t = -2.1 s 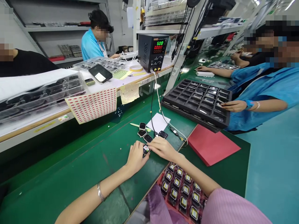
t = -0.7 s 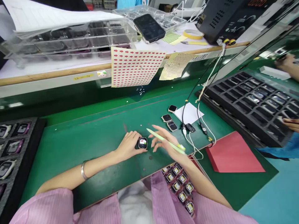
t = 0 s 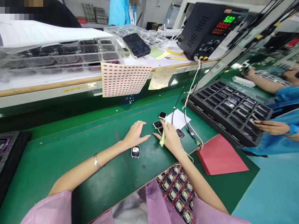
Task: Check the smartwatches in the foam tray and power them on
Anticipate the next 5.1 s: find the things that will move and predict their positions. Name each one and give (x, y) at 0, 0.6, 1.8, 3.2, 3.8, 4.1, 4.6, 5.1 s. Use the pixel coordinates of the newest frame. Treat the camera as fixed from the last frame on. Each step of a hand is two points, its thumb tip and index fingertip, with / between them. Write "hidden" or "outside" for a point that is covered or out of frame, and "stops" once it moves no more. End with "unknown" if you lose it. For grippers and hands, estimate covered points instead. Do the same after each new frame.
light green pen: (164, 134) (159, 116) (136, 116) (138, 118) (140, 119) (151, 124) (153, 127) (136, 114)
sheet of red arrow stickers: (125, 80) (125, 80) (128, 85) (127, 86) (127, 85) (127, 86) (127, 87) (128, 84)
left hand: (149, 136)/(148, 125) (116, 115)/(110, 110) (123, 106)/(128, 103) (124, 108)/(127, 107) (126, 109)/(128, 108) (121, 105)/(124, 109) (122, 106)/(123, 104) (124, 108)/(126, 105)
right hand: (156, 132)/(159, 121) (152, 114)/(152, 110) (125, 109)/(124, 108) (127, 112)/(127, 110) (126, 110)/(126, 109) (136, 120)/(138, 122) (144, 120)/(143, 119) (123, 106)/(122, 105)

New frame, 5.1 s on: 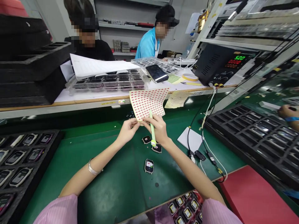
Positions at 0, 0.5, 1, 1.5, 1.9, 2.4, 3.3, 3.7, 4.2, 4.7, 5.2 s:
light green pen: (153, 129) (168, 135) (175, 143) (176, 137) (173, 137) (177, 138) (170, 144) (168, 137) (152, 133) (162, 132) (165, 157)
left hand: (143, 123)/(144, 121) (143, 130)/(142, 127) (162, 145)/(157, 138) (160, 145)/(157, 139) (160, 145)/(157, 139) (162, 149)/(157, 138) (156, 153)/(155, 146) (144, 145)/(143, 139) (143, 144)/(143, 139) (144, 146)/(141, 136) (150, 171)/(146, 160)
right hand: (142, 121)/(141, 120) (158, 128)/(158, 130) (167, 134)/(163, 130) (161, 135)/(160, 136) (158, 135)/(161, 140) (163, 134)/(164, 138) (155, 145)/(158, 149) (153, 136)/(153, 137) (141, 136)/(144, 139) (147, 131)/(150, 136) (148, 158)/(152, 163)

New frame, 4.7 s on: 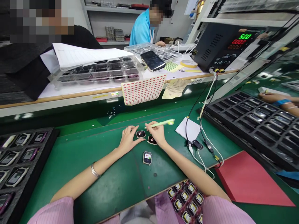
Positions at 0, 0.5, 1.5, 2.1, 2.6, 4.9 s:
light green pen: (160, 124) (163, 149) (163, 150) (173, 148) (161, 152) hidden
left hand: (142, 138)/(139, 129) (149, 163)/(145, 152) (149, 162)/(145, 153) (149, 162)/(147, 152) (147, 161)/(149, 152) unknown
right hand: (145, 124)/(148, 128) (146, 150)/(151, 154) (146, 150)/(150, 155) (162, 133)/(158, 131) (151, 144)/(148, 138) unknown

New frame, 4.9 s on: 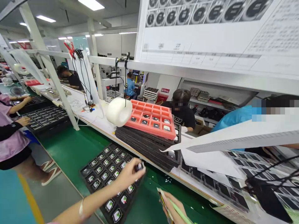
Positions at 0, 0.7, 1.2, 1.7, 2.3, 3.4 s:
light green pen: (180, 213) (169, 115) (165, 116) (163, 116) (159, 117) hidden
left hand: (145, 169)/(144, 165) (142, 112)/(140, 111) (142, 114)/(139, 113) (141, 113)/(139, 113) (141, 113)/(140, 112) (143, 112)/(142, 110)
right hand: (159, 187)/(154, 187) (164, 106)/(166, 105) (161, 110)/(162, 107) (161, 111)/(163, 110) (156, 111)/(158, 111) unknown

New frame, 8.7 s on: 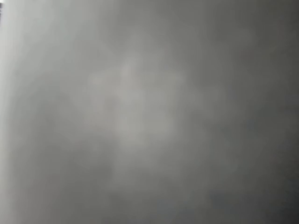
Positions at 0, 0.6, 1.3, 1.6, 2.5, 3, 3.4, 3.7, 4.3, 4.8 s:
light green pen: hidden (151, 193) (156, 187) (135, 187) (126, 190) (127, 192) (128, 190) (129, 189) stops
white printed paper form: hidden (121, 191) (137, 205) stops
left hand: (115, 209)/(121, 191) (129, 212)/(131, 194) outside/(143, 208) (146, 223)/(142, 208) outside/(134, 210) outside/(130, 214) stops
right hand: (146, 162)/(144, 162) (149, 181)/(152, 185) (143, 181)/(141, 181) (125, 194)/(125, 192) (116, 198)/(117, 197) (116, 199)/(117, 198) (118, 200)/(120, 202) (119, 196)/(121, 198) stops

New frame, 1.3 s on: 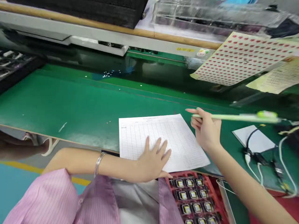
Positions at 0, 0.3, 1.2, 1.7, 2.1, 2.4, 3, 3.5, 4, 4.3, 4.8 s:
light green pen: (234, 118) (184, 98) (155, 114) (155, 116) (156, 118) (159, 116) (159, 116) (159, 116) (193, 122) (222, 133) (223, 136)
white printed paper form: (161, 144) (160, 145) (160, 145) (160, 145) (160, 145) (160, 145) (160, 145) (160, 145) (160, 145) (161, 145) (153, 154)
left hand: (175, 177)/(171, 150) (174, 166)/(171, 149) (162, 164)/(156, 146) (154, 164)/(148, 147) (154, 165)/(148, 148) (155, 165)/(148, 148) (154, 164)/(147, 147) (155, 164)/(146, 148) (122, 186)/(116, 179) (119, 153)/(129, 162) (126, 180)/(127, 169)
right hand: (196, 107)/(189, 109) (157, 106)/(157, 106) (137, 115)/(138, 117) (137, 117)/(138, 118) (137, 122)/(140, 126) (141, 118)/(143, 122) (141, 121)/(144, 124) (141, 121)/(145, 125) (178, 109)/(176, 107) (220, 124)/(212, 122) (239, 130)/(230, 123)

